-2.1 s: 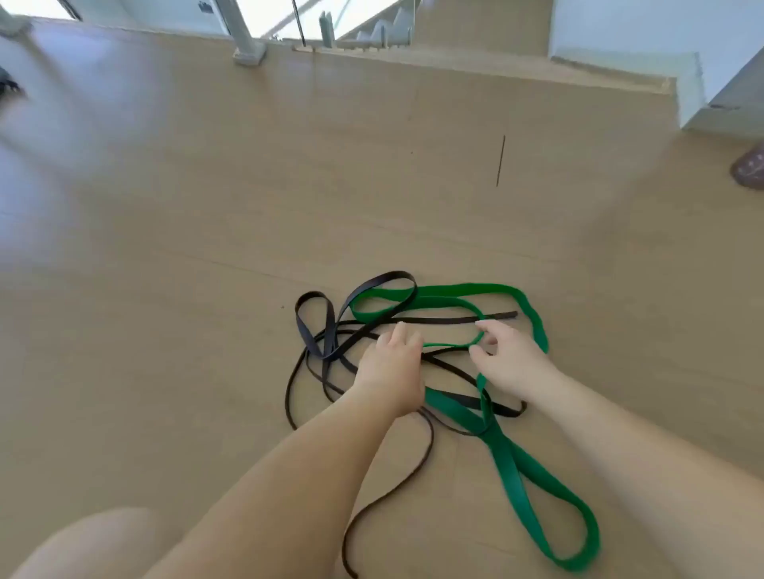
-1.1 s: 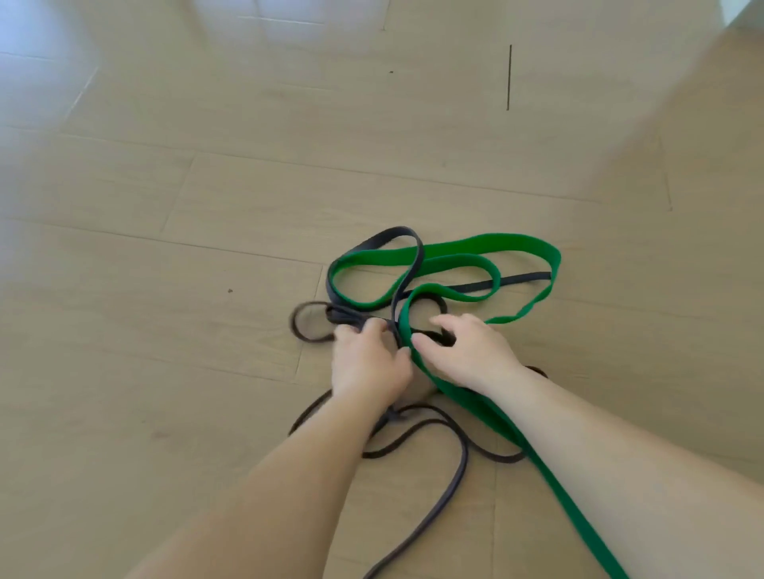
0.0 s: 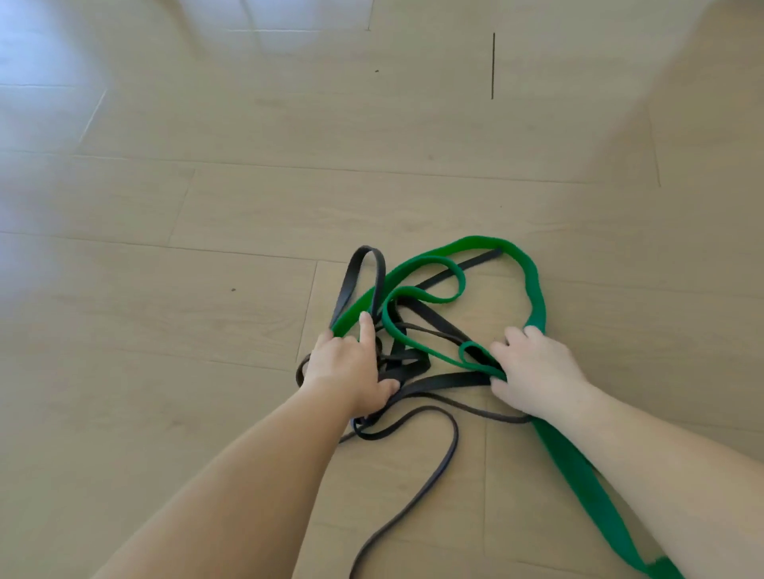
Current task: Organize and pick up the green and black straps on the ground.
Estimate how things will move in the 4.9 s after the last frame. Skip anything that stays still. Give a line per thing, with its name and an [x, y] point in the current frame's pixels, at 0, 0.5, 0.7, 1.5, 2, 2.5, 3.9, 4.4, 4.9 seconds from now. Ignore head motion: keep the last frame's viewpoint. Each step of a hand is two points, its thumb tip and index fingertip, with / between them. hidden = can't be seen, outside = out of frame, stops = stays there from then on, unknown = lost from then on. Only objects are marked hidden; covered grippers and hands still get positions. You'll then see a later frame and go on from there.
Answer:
green strap: [475, 356] [475, 382] [474, 372] [468, 389] [475, 425] [553, 235] hidden hidden hidden
wide black strap: [394, 340] [423, 391] [439, 406] [411, 407] [443, 430] hidden hidden hidden hidden
thin black strap: [412, 408] [448, 439] [450, 449] [428, 447] [423, 481] [589, 429] hidden hidden hidden
left hand: [403, 373]/[369, 307] [441, 438]/[406, 351] [417, 398]/[390, 342] [414, 339]/[376, 347] [433, 388]/[426, 342] [609, 314]/[588, 241] unknown
right hand: [485, 373]/[494, 352] [486, 389]/[506, 412] [471, 382]/[490, 408] [446, 375]/[471, 358] [439, 345]/[437, 321] [619, 198]/[615, 202] unknown

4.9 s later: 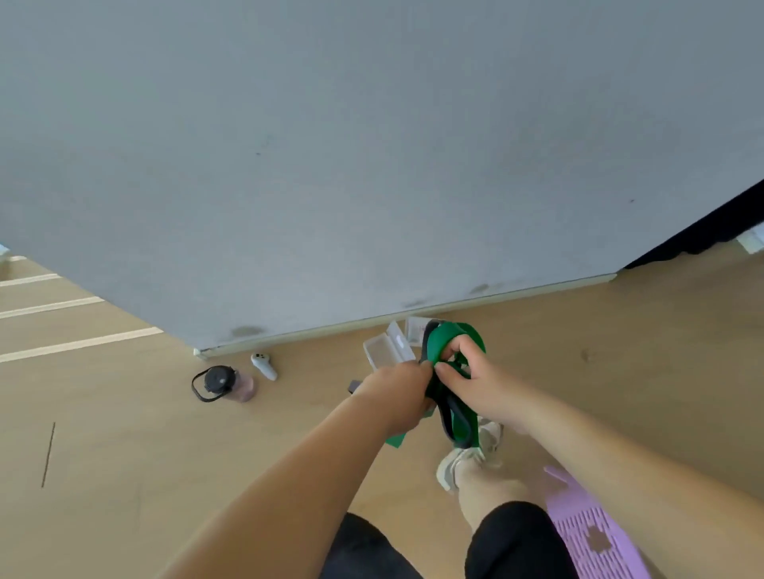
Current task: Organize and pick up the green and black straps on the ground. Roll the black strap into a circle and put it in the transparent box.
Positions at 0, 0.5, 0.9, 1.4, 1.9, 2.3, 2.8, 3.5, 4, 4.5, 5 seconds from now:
green strap: [444, 349] [433, 368] [423, 399] [429, 418] [420, 422] stops
wide black strap: [444, 394] [446, 389] [400, 401] [407, 408] [401, 410] [393, 427] [397, 411] [436, 371] [436, 367] [429, 366] [416, 357]
thin black strap: [374, 486] [434, 355] [411, 413] [425, 428] [406, 429] [428, 422] stops
left hand: [429, 397]/[420, 389] [434, 395]/[429, 391] [413, 422]/[409, 412] [415, 423]/[412, 413] [398, 425]/[394, 415] [369, 436]/[350, 442] [392, 397]/[390, 399] [424, 364]/[419, 355] [446, 366]/[438, 376] [423, 371]/[424, 370] [414, 367]/[409, 355]
right hand: [435, 363]/[443, 364] [433, 373]/[436, 374] [420, 396]/[423, 402] [423, 389]/[423, 393] [408, 390]/[405, 391] [395, 406]/[387, 402] [395, 394]/[383, 379] [435, 363]/[434, 367] [438, 344]/[435, 313] [439, 369]/[443, 364] [442, 343]/[449, 342]

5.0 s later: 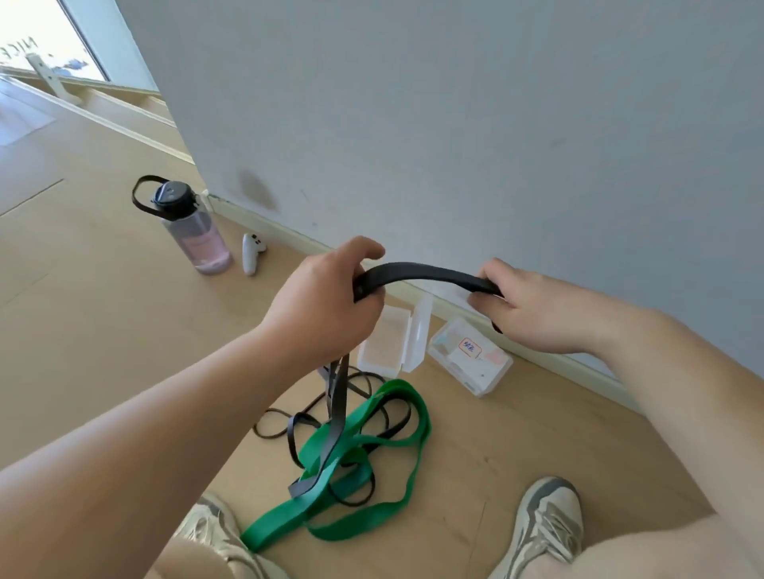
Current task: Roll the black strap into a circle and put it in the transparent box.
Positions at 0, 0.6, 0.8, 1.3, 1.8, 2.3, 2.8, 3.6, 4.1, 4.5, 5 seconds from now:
wide black strap: [394, 275] [408, 304] [409, 311] [409, 306] [413, 268] [450, 245] [400, 269] [428, 255] [416, 279] [410, 294] [421, 294]
left hand: [375, 285]/[383, 255] [392, 315]/[409, 285] [406, 320]/[423, 282] [419, 317]/[415, 266] [394, 320]/[398, 304] [423, 257]/[456, 232] [341, 283]/[363, 276] [373, 284]/[377, 254] [397, 291]/[411, 246] [390, 309]/[413, 258] [416, 313]/[414, 261]
right hand: [472, 293]/[487, 304] [428, 328]/[454, 221] [449, 303]/[428, 228] [433, 313]/[417, 291] [503, 232]/[493, 228] [479, 299]/[464, 280] [472, 294]/[454, 297] [473, 249]/[474, 270] [470, 324]/[474, 321] [429, 307]/[418, 292] [483, 329]/[485, 322]

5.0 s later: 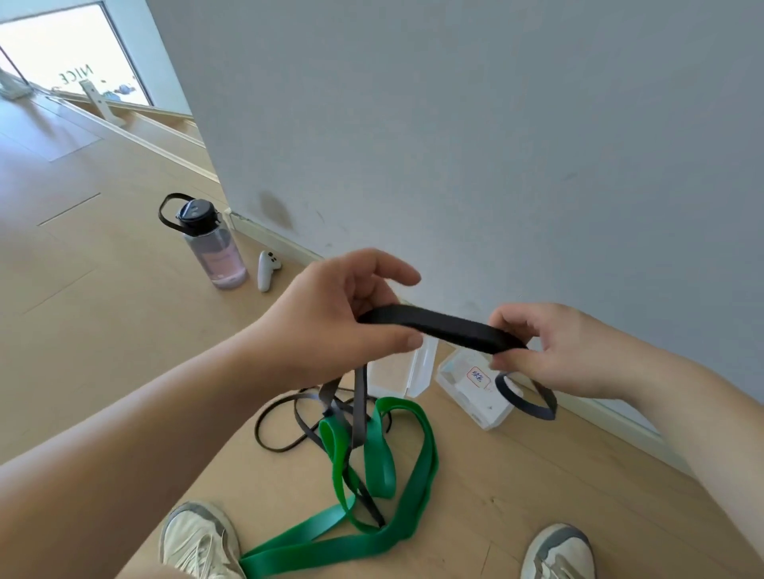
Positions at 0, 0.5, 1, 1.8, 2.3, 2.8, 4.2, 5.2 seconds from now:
wide black strap: [424, 322] [416, 338] [424, 297] [445, 299] [469, 347] [455, 351] [450, 329] [443, 350]
left hand: [416, 341]/[416, 289] [406, 352]/[427, 306] [389, 298]/[390, 268] [372, 360]/[391, 339] [435, 339]/[449, 326] [408, 371]/[426, 365] [387, 333]/[395, 324] [436, 388]/[413, 367]
right hand: [487, 361]/[488, 353] [430, 334]/[427, 336] [493, 346]/[491, 356] [501, 293]/[492, 306] [480, 332]/[456, 351] [464, 328]/[496, 369] [480, 334]/[474, 353] [456, 327]/[471, 376]

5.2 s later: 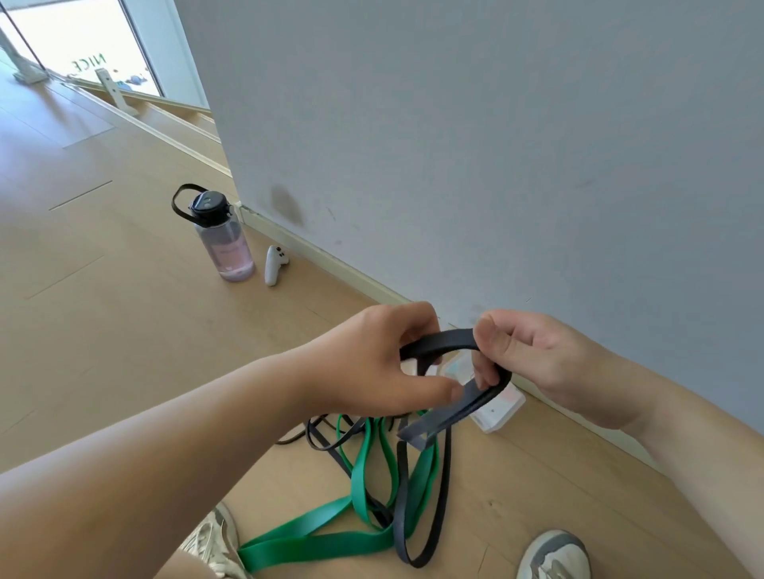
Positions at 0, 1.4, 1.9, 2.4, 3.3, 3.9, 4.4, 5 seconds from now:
wide black strap: [460, 346] [472, 328] [472, 305] [474, 304] [465, 304] [480, 302] [483, 319] [470, 296]
left hand: [451, 383]/[428, 362] [455, 325]/[457, 304] [442, 302]/[458, 283] [454, 295]/[463, 277] [428, 298]/[455, 274] [462, 292]/[451, 287] [459, 301]/[477, 267] [473, 304]/[436, 287]
right hand: [475, 323]/[486, 373] [465, 335]/[460, 311] [476, 310]/[475, 310] [477, 297]/[489, 307] [476, 301]/[464, 295] [491, 298]/[483, 284] [484, 298]/[471, 286] [482, 297]/[480, 275]

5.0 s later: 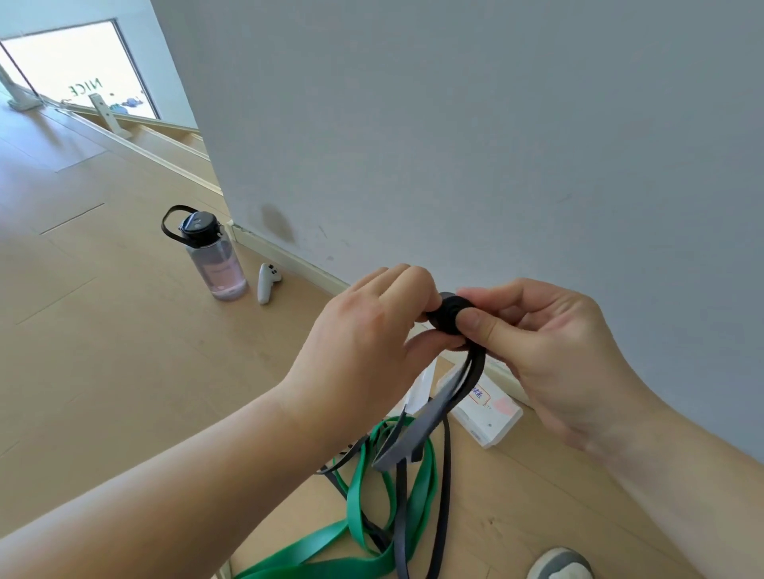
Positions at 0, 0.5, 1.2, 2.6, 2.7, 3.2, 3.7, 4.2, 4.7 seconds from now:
wide black strap: [451, 318] [453, 314] [451, 333] [449, 291] [456, 289] [454, 305] [450, 300] [446, 287] [452, 319]
left hand: [455, 325]/[416, 309] [439, 326]/[448, 306] [445, 342]/[458, 310] [445, 304]/[429, 284] [454, 308]/[437, 287] [429, 313]/[452, 274] [449, 316]/[437, 272] [447, 301]/[428, 269] [434, 324]/[454, 286]
right hand: [463, 319]/[460, 295] [462, 317]/[471, 298] [472, 333]/[455, 330] [476, 318]/[474, 278] [481, 313]/[484, 275] [463, 323]/[481, 289] [470, 307]/[460, 284] [468, 302]/[472, 263] [466, 324]/[471, 298]

